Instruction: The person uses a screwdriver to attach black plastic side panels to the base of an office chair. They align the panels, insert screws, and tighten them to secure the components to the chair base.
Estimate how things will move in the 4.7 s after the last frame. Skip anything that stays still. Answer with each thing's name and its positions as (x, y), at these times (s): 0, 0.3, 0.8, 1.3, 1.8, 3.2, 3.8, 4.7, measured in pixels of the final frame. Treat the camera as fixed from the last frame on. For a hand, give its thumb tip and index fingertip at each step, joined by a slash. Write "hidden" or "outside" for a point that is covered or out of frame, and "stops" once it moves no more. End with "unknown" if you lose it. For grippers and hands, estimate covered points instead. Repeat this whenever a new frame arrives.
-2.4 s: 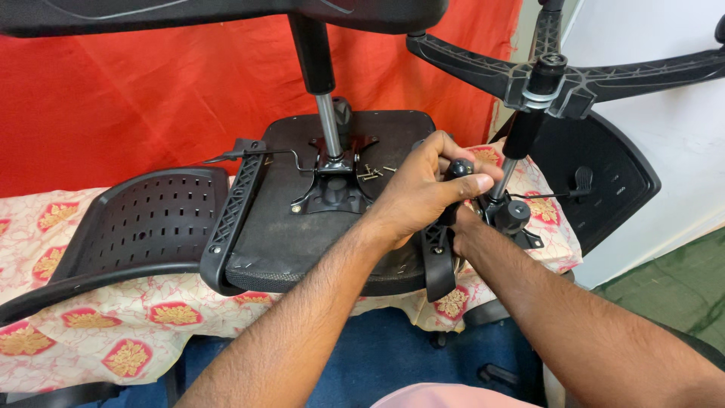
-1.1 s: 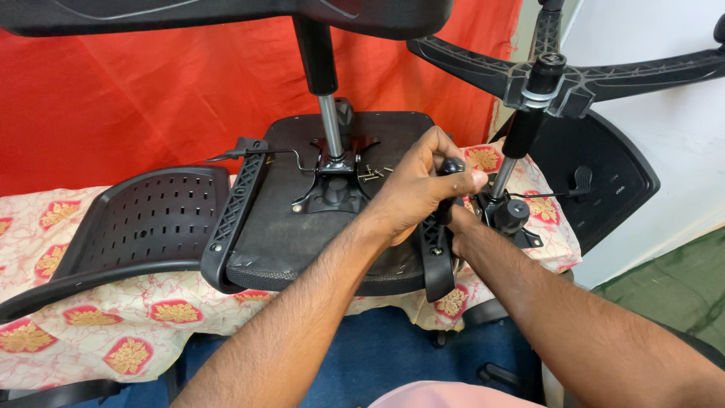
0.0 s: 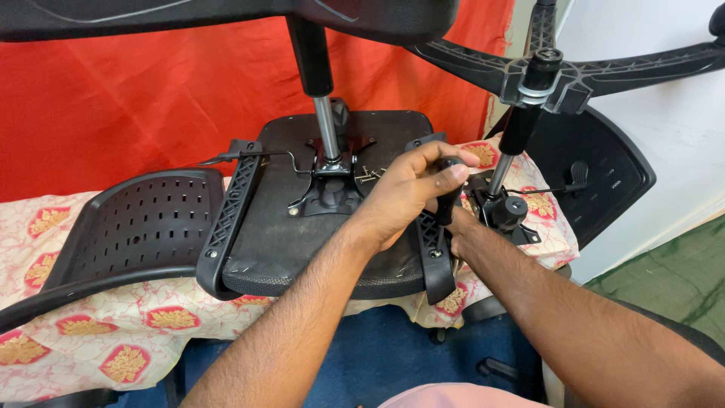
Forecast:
black-handled screwdriver: (446, 198) (431, 195) (440, 197) (440, 194) (447, 198) (355, 261) (362, 353) (378, 353)
black plastic loop armrest: (434, 232) (434, 232) (434, 232) (434, 232) (434, 232) (430, 215) stops
left hand: (465, 171)/(473, 165) (462, 167)/(444, 164) (467, 175)/(457, 171) (464, 178)/(450, 167) (468, 174)/(472, 167) (347, 186)/(351, 196) (354, 265)/(381, 286) (356, 262)/(381, 282)
right hand: (418, 198)/(412, 210) (418, 199)/(412, 211) (418, 196)/(413, 208) (419, 198)/(413, 210) (419, 199)/(412, 212) (411, 200)/(405, 217) (416, 201)/(410, 215) (446, 246)/(448, 254)

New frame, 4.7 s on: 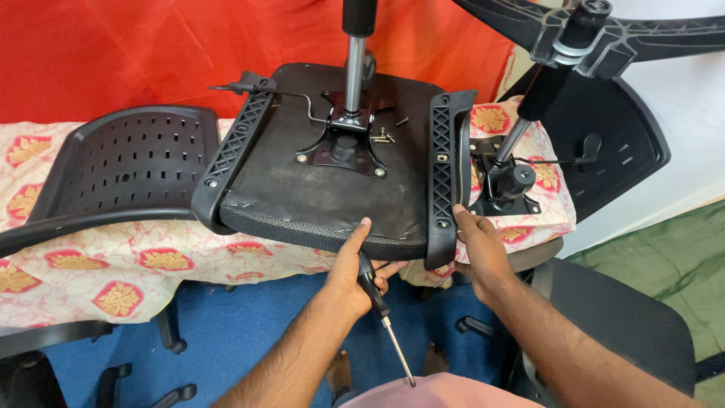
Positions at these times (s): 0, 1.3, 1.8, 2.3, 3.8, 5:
black-handled screwdriver: (381, 308) (426, 179) (499, 164) (500, 157) (485, 163) (541, 167)
black plastic loop armrest: (446, 176) (463, 171) stops
left hand: (366, 217)/(387, 240) (409, 125)/(427, 150) (389, 246)/(397, 265) (388, 224)/(393, 220) (382, 227)/(390, 218) (383, 228)/(390, 221)
right hand: (459, 208)/(457, 218) (430, 191)/(425, 155) (500, 149)/(518, 88) (500, 168)/(521, 106) (487, 143)/(508, 125) (593, 105)/(585, 102)

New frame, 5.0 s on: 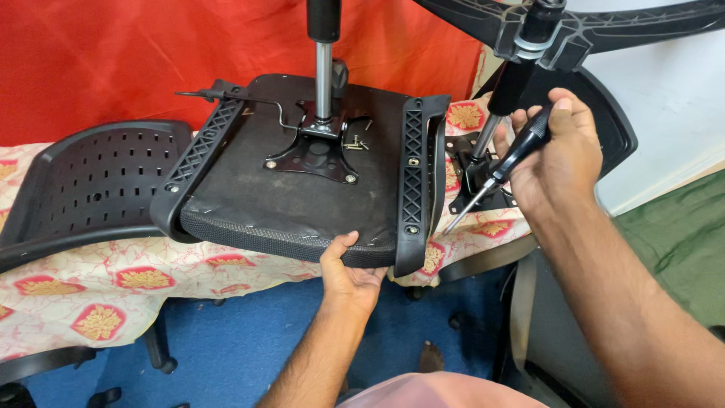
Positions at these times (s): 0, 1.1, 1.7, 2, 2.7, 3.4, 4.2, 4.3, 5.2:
black-handled screwdriver: (505, 168) (446, 230) (402, 187) (302, 208) (273, 203) (277, 203) (420, 114) (423, 115) (433, 126)
upturned office chair seat with base: (310, 168) (313, 175) (306, 173) (312, 174) (315, 173) (316, 166) (327, 162) stops
left hand: (353, 234)/(362, 227) (355, 234)/(379, 263) (419, 193)/(408, 186) (330, 204)/(306, 199) (297, 198)/(275, 194) (295, 196)/(274, 196) (395, 52)/(432, 96) (403, 57)/(435, 100) (418, 70)/(448, 114)
right hand: (552, 105)/(544, 101) (418, 179)/(427, 180) (415, 134)/(403, 149) (428, 160)/(426, 183) (407, 158)/(402, 169) (403, 149)/(401, 159) (404, 151)/(398, 154) (404, 149)/(400, 152) (411, 144)/(403, 151)

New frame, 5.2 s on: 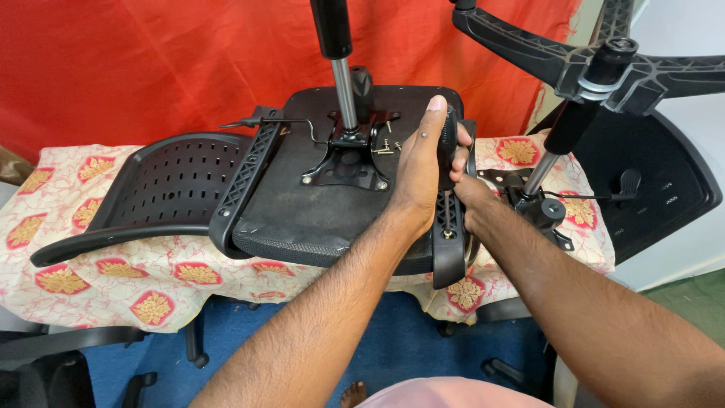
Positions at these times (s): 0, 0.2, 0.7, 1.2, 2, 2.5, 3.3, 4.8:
black-handled screwdriver: (446, 153) (446, 153) (450, 156) (463, 166) (473, 167) (474, 167) (463, 162) (464, 160)
left hand: (433, 101)/(463, 142) (432, 100)/(462, 141) (443, 106)/(470, 137) (494, 125)/(495, 119) (497, 129)/(495, 118) (499, 135)/(503, 116) (501, 137)/(486, 121) (500, 142)/(480, 134)

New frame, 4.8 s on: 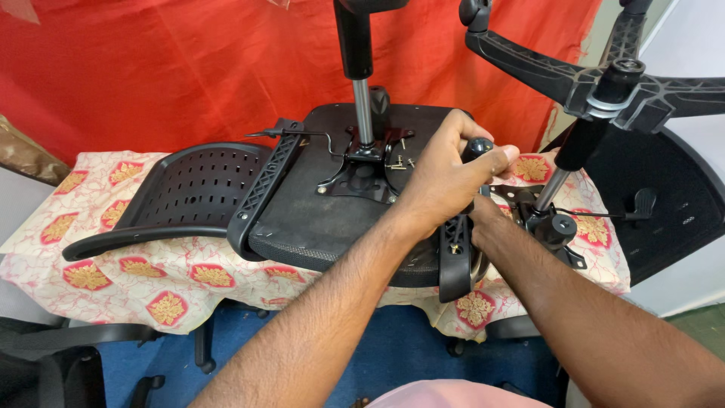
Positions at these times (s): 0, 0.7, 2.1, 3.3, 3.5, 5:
black-handled screwdriver: (473, 172) (466, 178) (472, 172) (393, 255) (394, 259) (342, 302)
black plastic loop armrest: (458, 223) (457, 222) (457, 223) (459, 208) (460, 208) (454, 221)
left hand: (509, 155)/(490, 147) (485, 124)/(494, 134) (512, 156)/(482, 152) (455, 254)/(443, 244) (457, 246)/(438, 244) (319, 234)/(328, 246)
right hand: (447, 179)/(436, 186) (443, 183)/(436, 189) (446, 179)/(434, 185) (440, 184)/(437, 193) (440, 184)/(437, 192) (427, 201)/(421, 217)

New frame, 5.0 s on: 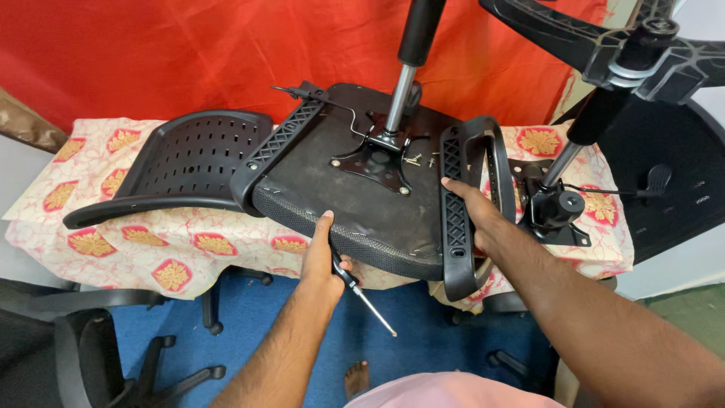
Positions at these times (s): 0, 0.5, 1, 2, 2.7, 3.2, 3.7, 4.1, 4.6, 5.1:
black-handled screwdriver: (351, 282) (361, 275) (363, 271) (355, 288) (345, 273) (290, 303) (173, 359) (72, 360) outside (48, 225)
black plastic loop armrest: (470, 204) (463, 199) (456, 184) (462, 166) (428, 181) (364, 223) (210, 249) (115, 232) (45, 184) (104, 139)
upturned office chair seat with base: (365, 179) (361, 172) (364, 165) (370, 162) (358, 153) (367, 162) stops
left hand: (330, 213)/(338, 225) (320, 210)/(330, 222) (314, 205)/(330, 223) (331, 214)/(340, 237) (379, 209)/(387, 216) (338, 253)/(344, 254) (175, 270)/(196, 263) (51, 265)/(78, 261) outside/(19, 213) (63, 163)/(80, 166)
right hand: (442, 182)/(434, 198) (424, 186)/(431, 204) (415, 190)/(422, 192) (436, 174)/(443, 175) (400, 189)/(407, 190) (355, 215)/(355, 229) (346, 316)/(360, 331) (170, 281)/(186, 276) (69, 181)/(101, 181) (96, 155)/(154, 160)

